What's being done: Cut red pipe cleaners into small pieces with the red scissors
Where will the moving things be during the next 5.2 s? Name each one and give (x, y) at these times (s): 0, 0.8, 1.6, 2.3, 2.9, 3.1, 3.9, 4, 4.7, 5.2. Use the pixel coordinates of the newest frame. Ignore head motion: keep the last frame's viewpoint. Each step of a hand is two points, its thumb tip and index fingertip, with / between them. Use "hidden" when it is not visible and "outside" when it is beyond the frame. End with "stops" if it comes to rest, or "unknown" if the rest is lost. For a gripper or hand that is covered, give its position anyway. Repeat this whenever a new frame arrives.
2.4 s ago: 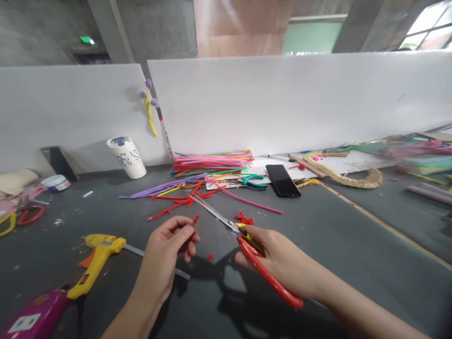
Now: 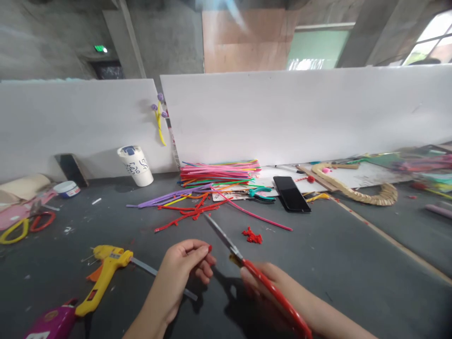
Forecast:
red-handled scissors: (245, 263) (251, 247) (239, 236) (264, 221) (263, 226) stops
short red pipe cleaner: (209, 250) (232, 279) (226, 267) (203, 255) stops
left hand: (212, 245)/(212, 253) (235, 276)/(238, 276) (217, 265)/(222, 274) (162, 210)/(162, 209) (186, 237)/(186, 240) (178, 225)/(180, 227) (178, 192)/(176, 188) (179, 192)/(176, 188) (200, 202)/(199, 202) (203, 198)/(205, 203)
right hand: (238, 268)/(256, 290) (240, 272)/(241, 276) (225, 255)/(234, 264) (250, 231)/(255, 243) (250, 237)/(254, 244) (249, 240)/(255, 245) (250, 239)/(254, 244) (250, 240)/(257, 245) (250, 239)/(255, 244) (253, 239)/(259, 243)

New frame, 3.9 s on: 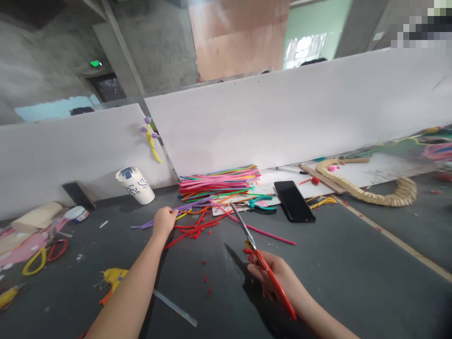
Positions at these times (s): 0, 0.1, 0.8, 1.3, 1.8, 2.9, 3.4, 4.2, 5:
red-handled scissors: (256, 252) (256, 252) (257, 250) (258, 251) (256, 253) (253, 263) (247, 270) (233, 252) (248, 255)
long red pipe cleaner: (183, 237) (183, 237) (183, 237) (183, 237) (183, 237) (183, 237) (183, 237) (183, 237) (203, 228)
left hand: (178, 211)/(175, 207) (178, 210)/(176, 205) (199, 221)/(199, 220) (202, 217)/(204, 221) (202, 219)/(209, 221) (208, 211)/(211, 215) (190, 243)/(194, 245) (201, 256)/(207, 258) (209, 236)/(211, 241)
right hand: (248, 266)/(253, 270) (248, 266)/(255, 271) (249, 264)/(254, 268) (251, 265)/(258, 269) (249, 268)/(257, 271) (251, 276)/(260, 280) (247, 282)/(251, 285) (237, 267)/(242, 271) (249, 266)/(253, 265)

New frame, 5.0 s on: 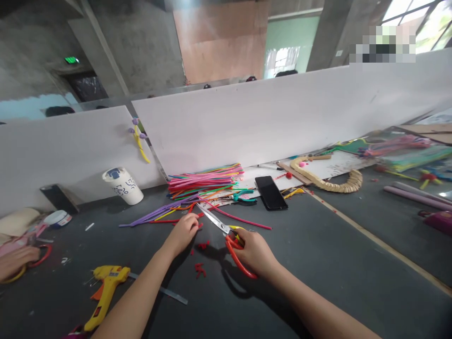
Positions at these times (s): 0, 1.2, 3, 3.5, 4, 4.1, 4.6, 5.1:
red-handled scissors: (230, 238) (222, 259) (218, 282) (216, 282) (213, 278) (211, 276) (210, 275) (216, 261)
long red pipe cleaner: (192, 222) (175, 263) (182, 267) (181, 266) (181, 268) (183, 268) (176, 294) (175, 298)
left hand: (197, 227)/(199, 231) (184, 244)/(188, 246) (188, 257)/(188, 263) (188, 256)/(189, 261) (187, 256)/(189, 263) (189, 256)/(190, 264) (191, 261)/(190, 266) (194, 259)/(193, 265)
right hand: (231, 246)/(234, 246) (217, 268)/(229, 275) (212, 300)/(229, 305) (208, 302)/(224, 306) (205, 293)/(226, 301) (203, 291)/(226, 301) (212, 304)/(219, 303) (213, 279)/(215, 287)

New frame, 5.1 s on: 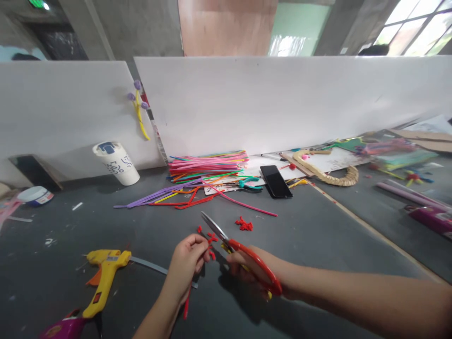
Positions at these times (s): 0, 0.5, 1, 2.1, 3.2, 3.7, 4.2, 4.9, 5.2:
red-handled scissors: (232, 244) (220, 229) (220, 225) (236, 261) (229, 232) (223, 233) (224, 228) (235, 259) (234, 259)
long red pipe cleaner: (194, 280) (199, 277) (197, 273) (194, 265) (194, 279) (194, 279) (197, 265) (190, 267) (191, 264)
left hand: (209, 241)/(208, 247) (217, 248)/(216, 257) (213, 244)/(211, 252) (208, 242)/(207, 248) (210, 245)/(210, 253) (216, 248)/(215, 258) (211, 242)/(209, 250) (202, 236)/(205, 245) (203, 236)/(203, 245)
right hand: (230, 261)/(233, 269) (221, 250)/(227, 250) (216, 238)/(228, 245) (229, 273)/(252, 288) (224, 253)/(232, 260) (222, 251)/(223, 250) (217, 241)/(228, 248) (226, 269)/(245, 283) (226, 273)/(246, 281)

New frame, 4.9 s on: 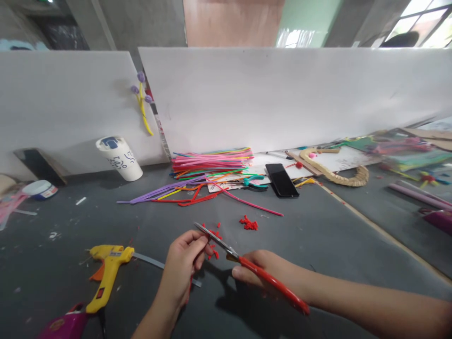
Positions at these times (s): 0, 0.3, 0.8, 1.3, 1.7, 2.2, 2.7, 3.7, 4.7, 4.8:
red-handled scissors: (242, 260) (240, 261) (239, 261) (235, 260) (232, 259) (235, 260) (227, 236) (221, 234) (242, 246) (242, 251)
left hand: (207, 235)/(210, 244) (208, 236)/(208, 244) (209, 237)/(210, 245) (208, 239)/(207, 250) (206, 246)/(207, 251) (209, 248)/(210, 253) (204, 235)/(204, 242) (218, 242)/(218, 248) (200, 231)/(200, 238) (201, 231)/(200, 238)
right hand: (233, 271)/(252, 285) (233, 276)/(252, 284) (230, 274)/(250, 286) (224, 267)/(249, 289) (223, 261)/(244, 290) (227, 262)/(247, 291) (226, 262)/(235, 262) (221, 244)/(226, 246) (236, 258)/(251, 269) (235, 263)/(253, 274)

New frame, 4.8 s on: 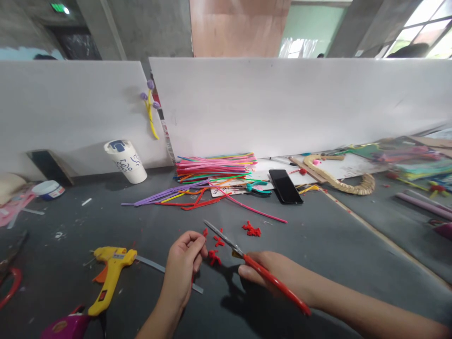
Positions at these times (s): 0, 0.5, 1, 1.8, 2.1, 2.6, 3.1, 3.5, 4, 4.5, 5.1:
red-handled scissors: (246, 258) (240, 261) (240, 267) (241, 267) (239, 266) (236, 266) (229, 259) (226, 232) (225, 233) (234, 242) (241, 263)
long red pipe cleaner: (195, 266) (196, 264) (200, 258) (201, 258) (201, 258) (201, 261) (198, 268) (202, 276) (203, 271) (196, 262) (199, 260)
left hand: (205, 236)/(204, 243) (206, 237)/(204, 246) (207, 239)/(207, 246) (209, 239)/(210, 245) (209, 239)/(210, 246) (209, 240)/(210, 250) (208, 242)/(207, 253) (217, 247)/(217, 258) (219, 246)/(219, 259) (207, 238)/(207, 246) (208, 238)/(207, 248)
right hand: (240, 270)/(257, 282) (234, 273)/(254, 287) (234, 281)/(250, 288) (234, 281)/(250, 286) (233, 282)/(250, 290) (228, 275)/(249, 290) (222, 259)/(239, 290) (223, 254)/(223, 251) (224, 249)/(225, 249) (225, 253)/(241, 261) (231, 274)/(250, 287)

